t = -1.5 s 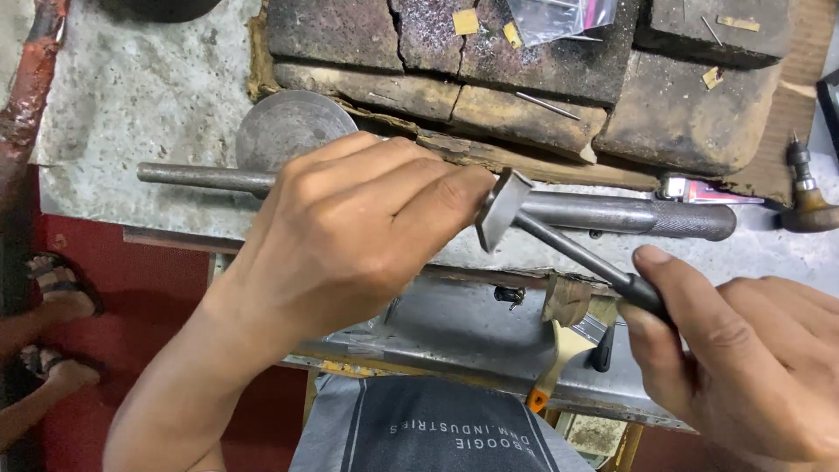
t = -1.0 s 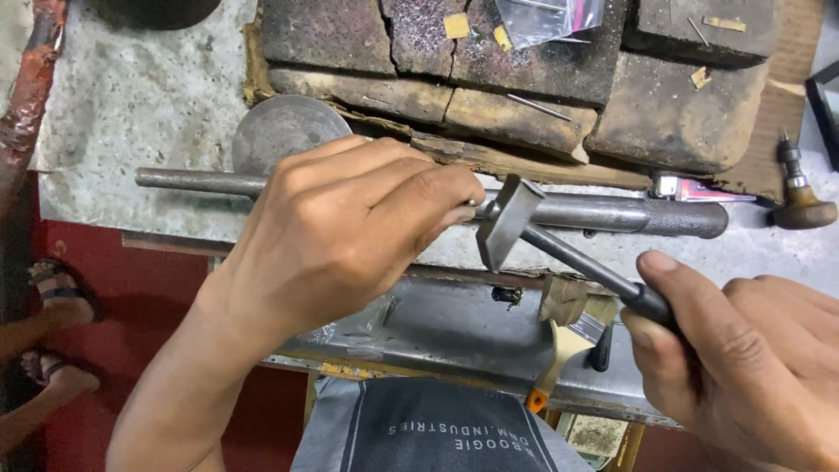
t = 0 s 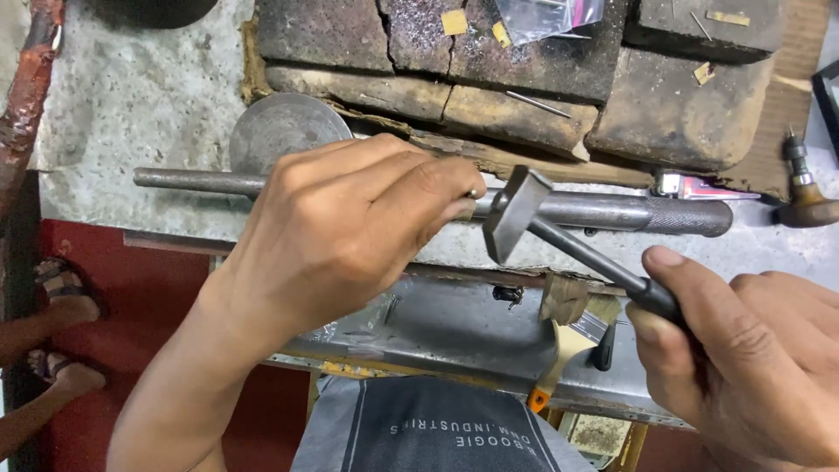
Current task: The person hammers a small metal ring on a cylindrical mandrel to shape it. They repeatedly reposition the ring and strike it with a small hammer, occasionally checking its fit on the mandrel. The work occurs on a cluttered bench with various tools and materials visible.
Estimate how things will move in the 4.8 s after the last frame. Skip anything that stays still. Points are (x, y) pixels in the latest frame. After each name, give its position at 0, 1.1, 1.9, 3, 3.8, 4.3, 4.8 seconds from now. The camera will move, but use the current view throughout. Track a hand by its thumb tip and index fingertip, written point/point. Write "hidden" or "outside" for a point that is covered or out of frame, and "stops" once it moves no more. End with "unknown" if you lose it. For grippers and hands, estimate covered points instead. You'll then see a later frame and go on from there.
small steel hammer with black grip: (619, 275) (633, 289) (642, 289) (785, 336) (528, 284) (650, 285) (762, 359)
long tapered steel mandrel: (485, 205) (498, 202) (502, 204) (502, 203) (478, 210) (493, 209) (505, 208)
thin steel punch: (471, 194) (483, 197) (477, 192) (480, 177) (444, 170) (473, 197) (486, 191)
left hand: (468, 187)/(460, 183) (478, 182)/(461, 193) (473, 189)/(459, 187) (476, 179)/(470, 180) (453, 178)/(454, 160) (461, 186)/(467, 179) (466, 182)/(477, 177)
right hand: (653, 315)/(658, 250) (667, 328)/(676, 260) (668, 331)/(682, 259) (732, 273)/(756, 346) (473, 261)/(521, 240) (615, 291)/(650, 267) (691, 304)/(771, 313)

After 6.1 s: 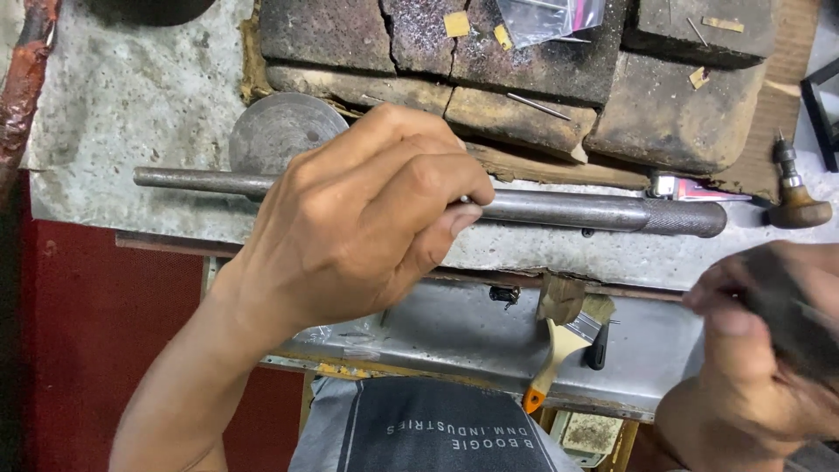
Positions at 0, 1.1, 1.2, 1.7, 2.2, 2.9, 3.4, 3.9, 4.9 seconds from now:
small steel hammer with black grip: (787, 308) (794, 351) (776, 332) (683, 286) (681, 294) (613, 241) (626, 239) (657, 236) (687, 251)
long tapered steel mandrel: (503, 206) (514, 207) (514, 207) (525, 206) (523, 207) (508, 206) (507, 196) (505, 198) (511, 193)
thin steel punch: (464, 199) (498, 194) (500, 197) (511, 206) (507, 205) (490, 198) (478, 194) stops
left hand: (466, 198)/(472, 194) (479, 178)/(484, 182) (483, 173)/(480, 188) (466, 157)/(476, 193) (461, 160)/(472, 195) (485, 183)/(484, 197) (472, 184)/(477, 183) (471, 182)/(476, 174) (459, 160)/(475, 175)
right hand: (743, 294)/(740, 267) (777, 294)/(745, 303) (738, 287)/(745, 276) (715, 300)/(726, 308) (685, 315)/(721, 269) (576, 237)/(643, 240) (582, 227)/(642, 235) (598, 245)/(669, 232) (671, 262)/(707, 238)

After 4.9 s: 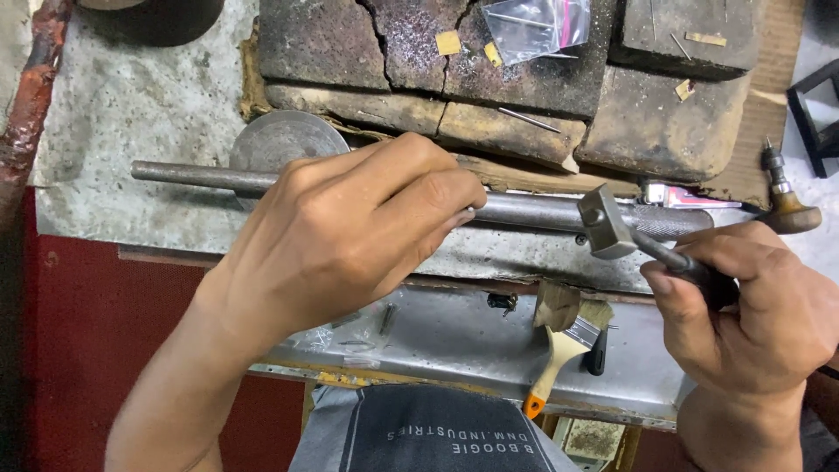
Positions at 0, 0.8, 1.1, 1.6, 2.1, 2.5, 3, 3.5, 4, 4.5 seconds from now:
small steel hammer with black grip: (675, 260) (494, 298) (501, 291) (498, 283) (497, 279) (493, 275) (690, 271) (702, 287) (665, 282) (658, 298)
long tapered steel mandrel: (498, 208) (470, 201) (469, 201) (492, 202) (486, 198) (486, 197) (507, 214) (509, 220) stops
thin steel punch: (469, 210) hidden hidden hidden (444, 209) (447, 211) (488, 220) (495, 217) stops
left hand: (448, 178)/(463, 192) (404, 168)/(414, 163) (398, 174)/(423, 170) (414, 186)/(436, 192) (418, 190)/(437, 190) (418, 188)/(436, 193) (464, 193)/(468, 205) (471, 186)/(476, 199) (444, 168)/(459, 212) (460, 175)/(461, 212)
right hand: (659, 270)/(694, 247) (460, 233)/(471, 218) (455, 234)/(477, 214) (467, 235)/(476, 205) (484, 220)/(473, 196) (486, 216)/(468, 193) (676, 281)/(688, 249) (691, 302)/(689, 261) (700, 281)/(725, 321) (653, 306)/(660, 279)

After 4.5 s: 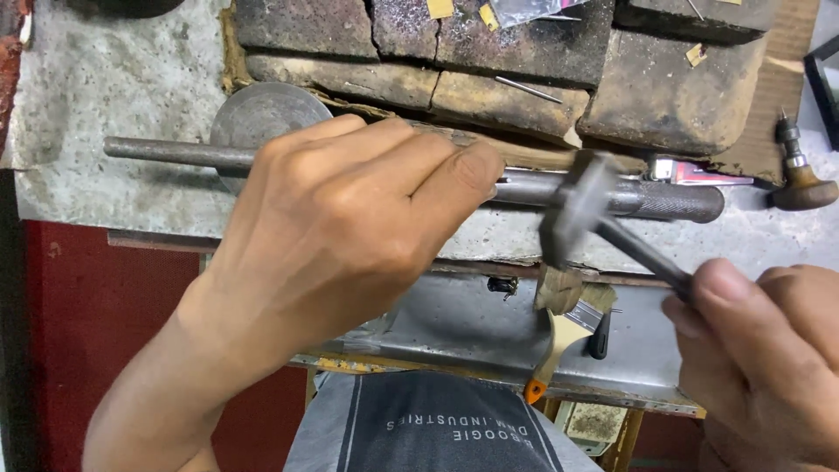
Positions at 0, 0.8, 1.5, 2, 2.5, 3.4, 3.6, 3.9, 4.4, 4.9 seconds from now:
small steel hammer with black grip: (671, 273) (659, 256) (623, 258) (673, 274) (695, 283) (652, 257) (664, 261) (670, 218) (661, 220) (663, 265)
long tapered steel mandrel: (514, 187) (504, 189) (553, 193) (504, 186) (504, 189) (495, 187) (500, 186) (499, 187) (495, 181) (494, 180)
thin steel punch: (501, 181) (493, 173) (493, 170) (492, 167) (495, 171) (480, 170) (485, 175) (478, 173) (470, 175) (479, 170)
left hand: (460, 136)/(462, 178) (398, 136)/(428, 204) (419, 134)/(451, 179) (465, 141)/(447, 190) (414, 135)/(426, 206) (461, 152)/(441, 190) (460, 150)/(442, 193) (462, 167)/(468, 169) (456, 161)/(454, 175) (443, 134)/(439, 189)
right hand: (665, 281)/(674, 252) (678, 272)/(706, 245) (660, 285)/(668, 245) (685, 298)/(710, 260) (720, 282)/(763, 338) (674, 284)/(694, 243) (675, 291)/(703, 227) (613, 227)/(685, 216) (646, 237)/(678, 219) (685, 293)/(715, 218)

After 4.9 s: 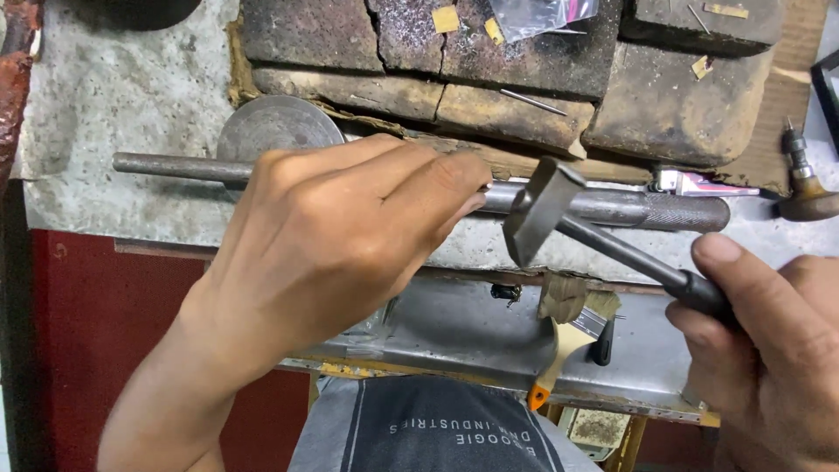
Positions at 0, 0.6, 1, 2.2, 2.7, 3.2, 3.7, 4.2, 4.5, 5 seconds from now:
small steel hammer with black grip: (666, 277) (635, 266) (662, 276) (807, 297) (519, 282) (520, 276) (508, 273) (813, 336) (711, 320) (595, 289)
long tapered steel mandrel: (498, 198) (545, 203) (491, 201) (485, 206) (466, 198) (467, 198) (484, 190) (489, 202) (500, 200) (499, 197)
small gold ring: hidden hidden hidden (452, 205) (437, 183) (435, 182) (433, 174) (447, 184) (454, 188) (464, 195)
thin steel punch: (484, 187) (475, 180) (468, 174) (434, 186) (434, 231) (437, 228) (436, 225) (468, 195) (474, 197) hidden
left hand: (448, 152)/(444, 206) (440, 149)/(443, 202) (457, 179)/(453, 186) (439, 191)/(441, 189) (423, 213)/(425, 213) (422, 205)/(427, 208) (426, 209)/(426, 208) (451, 183)/(453, 184) (456, 178)/(454, 195) (459, 219)/(450, 161)
right hand: (688, 305)/(718, 230) (672, 312)/(691, 246) (692, 315)/(710, 247) (803, 293)/(795, 279) (483, 238)/(503, 222) (485, 231)/(497, 215) (482, 231)/(495, 214) outside/(815, 332) (684, 271)/(680, 285) (564, 218)/(576, 200)

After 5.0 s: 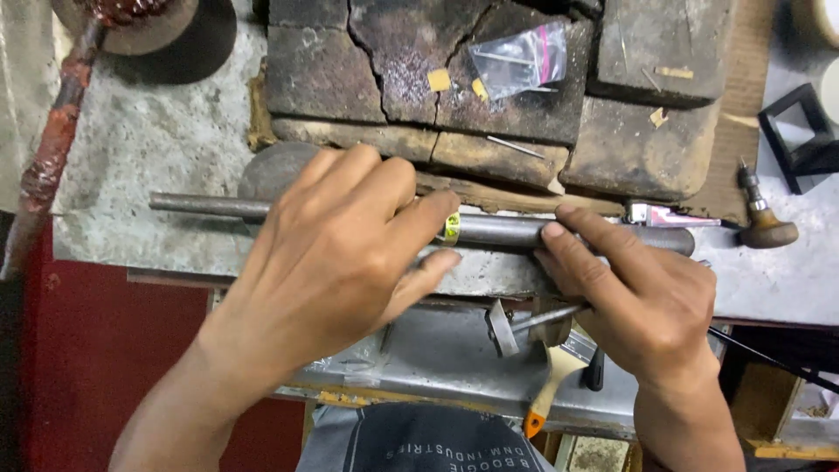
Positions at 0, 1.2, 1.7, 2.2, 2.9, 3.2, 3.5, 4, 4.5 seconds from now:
small steel hammer with black grip: (570, 311) (496, 307) (497, 304) (494, 305) (488, 302) (486, 300) (478, 300) (487, 301) (488, 298)
long tapered steel mandrel: (482, 229) (472, 223) (473, 225) (473, 226) (464, 221) stops
small gold ring: (451, 228) (450, 232) (456, 226) (454, 231) (449, 231) (448, 236) (447, 230) (445, 220) (444, 210)
thin steel punch: hidden (433, 255) (441, 239) (432, 244) (432, 243) (429, 250) (426, 253) (431, 252) (392, 228)
left hand: (448, 249)/(438, 200) (435, 213)/(435, 208) (446, 233)/(436, 216) (436, 243)/(444, 208) (416, 215)/(399, 226) (409, 205)/(386, 238) (416, 207)/(403, 233) (407, 203)/(398, 237) (402, 197)/(398, 236)
right hand: (541, 247)/(550, 231) (470, 261)/(470, 242) (490, 260)/(481, 235) (488, 264)/(473, 241) (476, 246)/(468, 228) (470, 247)/(466, 229) (472, 237)/(462, 220) (476, 248)/(470, 232) (482, 247)/(471, 228)

